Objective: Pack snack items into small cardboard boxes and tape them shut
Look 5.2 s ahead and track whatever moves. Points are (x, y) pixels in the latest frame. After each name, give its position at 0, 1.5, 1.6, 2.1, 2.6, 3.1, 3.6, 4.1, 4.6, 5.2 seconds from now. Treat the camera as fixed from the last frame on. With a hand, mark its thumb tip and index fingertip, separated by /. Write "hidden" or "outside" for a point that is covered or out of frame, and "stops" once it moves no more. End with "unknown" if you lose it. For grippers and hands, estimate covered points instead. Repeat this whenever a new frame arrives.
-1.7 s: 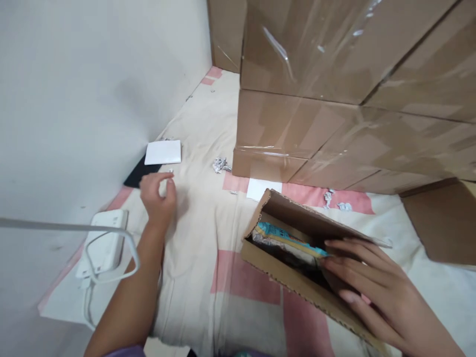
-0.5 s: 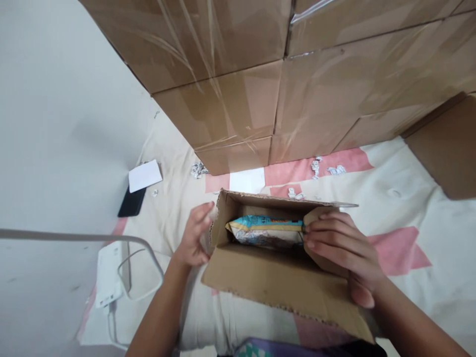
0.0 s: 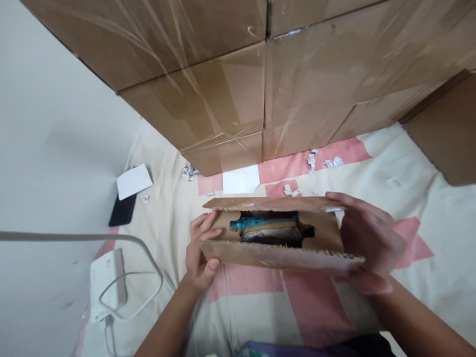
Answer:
small brown cardboard box: (279, 236) (286, 263) (295, 284) outside stops
white tape dispenser: hidden (334, 230) (334, 230) (334, 230) (332, 221) (348, 222) (362, 218) (358, 218) (368, 240) (350, 247)
left hand: (217, 261)/(217, 231) (240, 254)/(238, 236) (256, 262)/(248, 235) (313, 303)/(314, 282) (362, 275)/(374, 249) (353, 252)/(385, 242) (372, 249)/(386, 230) (378, 254)/(398, 240) (380, 267)/(393, 259) (374, 263)/(388, 253)
right hand: (372, 279)/(366, 214) (390, 197)/(351, 200) (385, 193)/(352, 200) (432, 243)/(378, 224) (432, 250)/(381, 226) (453, 263)/(395, 232) (417, 259)/(398, 238) (417, 254)/(401, 234) (445, 257)/(417, 237) (455, 251)/(420, 239)

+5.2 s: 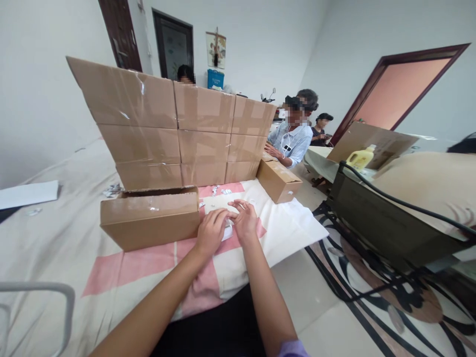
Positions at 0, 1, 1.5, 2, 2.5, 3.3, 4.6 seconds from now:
white tape dispenser: (226, 229) (226, 230) (227, 230) (226, 230) (225, 225) stops
left hand: (224, 218)/(230, 213) (223, 218)/(226, 217) (224, 218)/(226, 217) (227, 221)/(228, 220) (228, 225)/(228, 210) (226, 228)/(221, 205) (226, 230)/(221, 205)
right hand: (245, 203)/(237, 202) (236, 203)/(234, 205) (231, 205)/(230, 207) (229, 207)/(227, 211) (229, 208)/(224, 211) (224, 214)/(224, 207) (236, 224)/(235, 224)

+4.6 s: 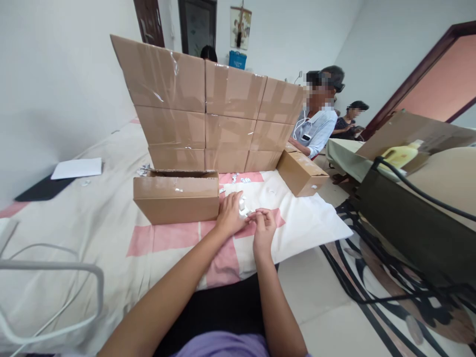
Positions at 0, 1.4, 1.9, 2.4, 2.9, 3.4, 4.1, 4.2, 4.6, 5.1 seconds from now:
left hand: (246, 217)/(243, 193) (251, 212)/(255, 212) (249, 218)/(249, 194) (249, 219)/(245, 192) (250, 217)/(243, 193) (251, 192)/(259, 181) (282, 199)/(284, 211) (281, 199)/(284, 210) (280, 199)/(284, 210) (278, 197)/(284, 211)
right hand: (258, 212)/(257, 212) (253, 215)/(254, 227) (253, 218)/(256, 229) (257, 222)/(261, 235) stops

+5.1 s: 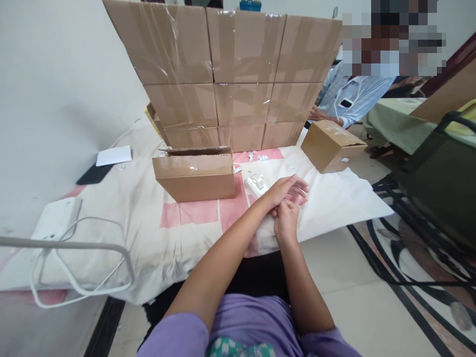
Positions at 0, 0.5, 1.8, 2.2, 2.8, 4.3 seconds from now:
left hand: (299, 172)/(306, 187) (290, 167)/(308, 189) (297, 169)/(306, 191) (293, 169)/(301, 187) (296, 170)/(304, 190) (305, 179)/(307, 200)
right hand: (277, 199)/(281, 211) (276, 201)/(282, 211) (276, 199)/(281, 208) (277, 198)/(280, 207) stops

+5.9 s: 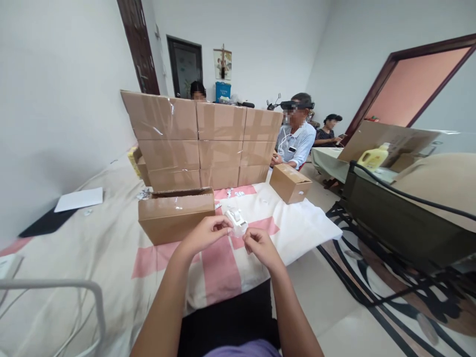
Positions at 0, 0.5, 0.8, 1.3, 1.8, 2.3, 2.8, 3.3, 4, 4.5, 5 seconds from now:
small brown cardboard box: (176, 216) (176, 216) (176, 216) (179, 213) (185, 215) (180, 224) (180, 224) (180, 222) (182, 222) (177, 214) (167, 202)
short strip of clear tape: (237, 232) (222, 233) (219, 229) (195, 224) (167, 224) (159, 205) (165, 206) (163, 208) (164, 207) hidden hidden
tape scrap with white paper bits: hidden hidden hidden hidden hidden hidden hidden hidden hidden (233, 186) (239, 194)
left hand: (232, 230)/(233, 232) (215, 227)/(221, 230) (212, 223)/(218, 227) (186, 215)/(195, 214) (170, 201)/(176, 201) (172, 188)/(177, 193) (174, 190)/(177, 200) (172, 207)/(170, 199) (171, 204)/(169, 202) (164, 194)/(163, 199) (207, 185)/(209, 185)
right hand: (243, 238)/(249, 247) (229, 236)/(238, 245) (225, 232)/(237, 240) (213, 203)/(222, 184) (205, 199)/(196, 201) (204, 202)/(195, 204) (205, 202)/(195, 205) (205, 203)/(196, 204) (205, 202)/(196, 205) (236, 186)/(232, 187) (241, 197)/(240, 195)

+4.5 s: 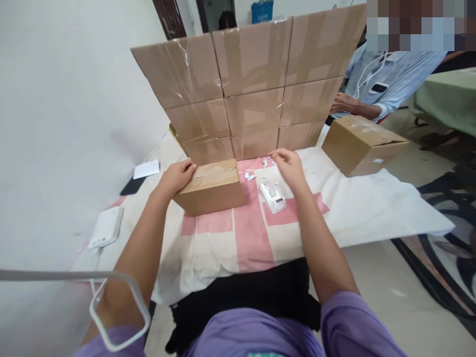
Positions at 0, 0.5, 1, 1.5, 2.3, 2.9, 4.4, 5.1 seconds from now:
small brown cardboard box: (210, 186) (200, 175) stops
tape scrap with white paper bits: (268, 157) (278, 164) stops
left hand: (196, 167)/(196, 172) (235, 157)/(237, 157) (263, 156)/(264, 162) (268, 162)/(270, 166) (273, 168)/(273, 164) (272, 167)/(275, 167) (271, 165)/(273, 168) (272, 165)/(271, 170)
right hand: (272, 157)/(266, 158) (281, 168)/(280, 166) (281, 167)/(280, 165) (280, 167)/(278, 165) (274, 161)/(279, 161) (277, 160)/(282, 160) (275, 162)/(275, 165) (276, 163)/(277, 166)

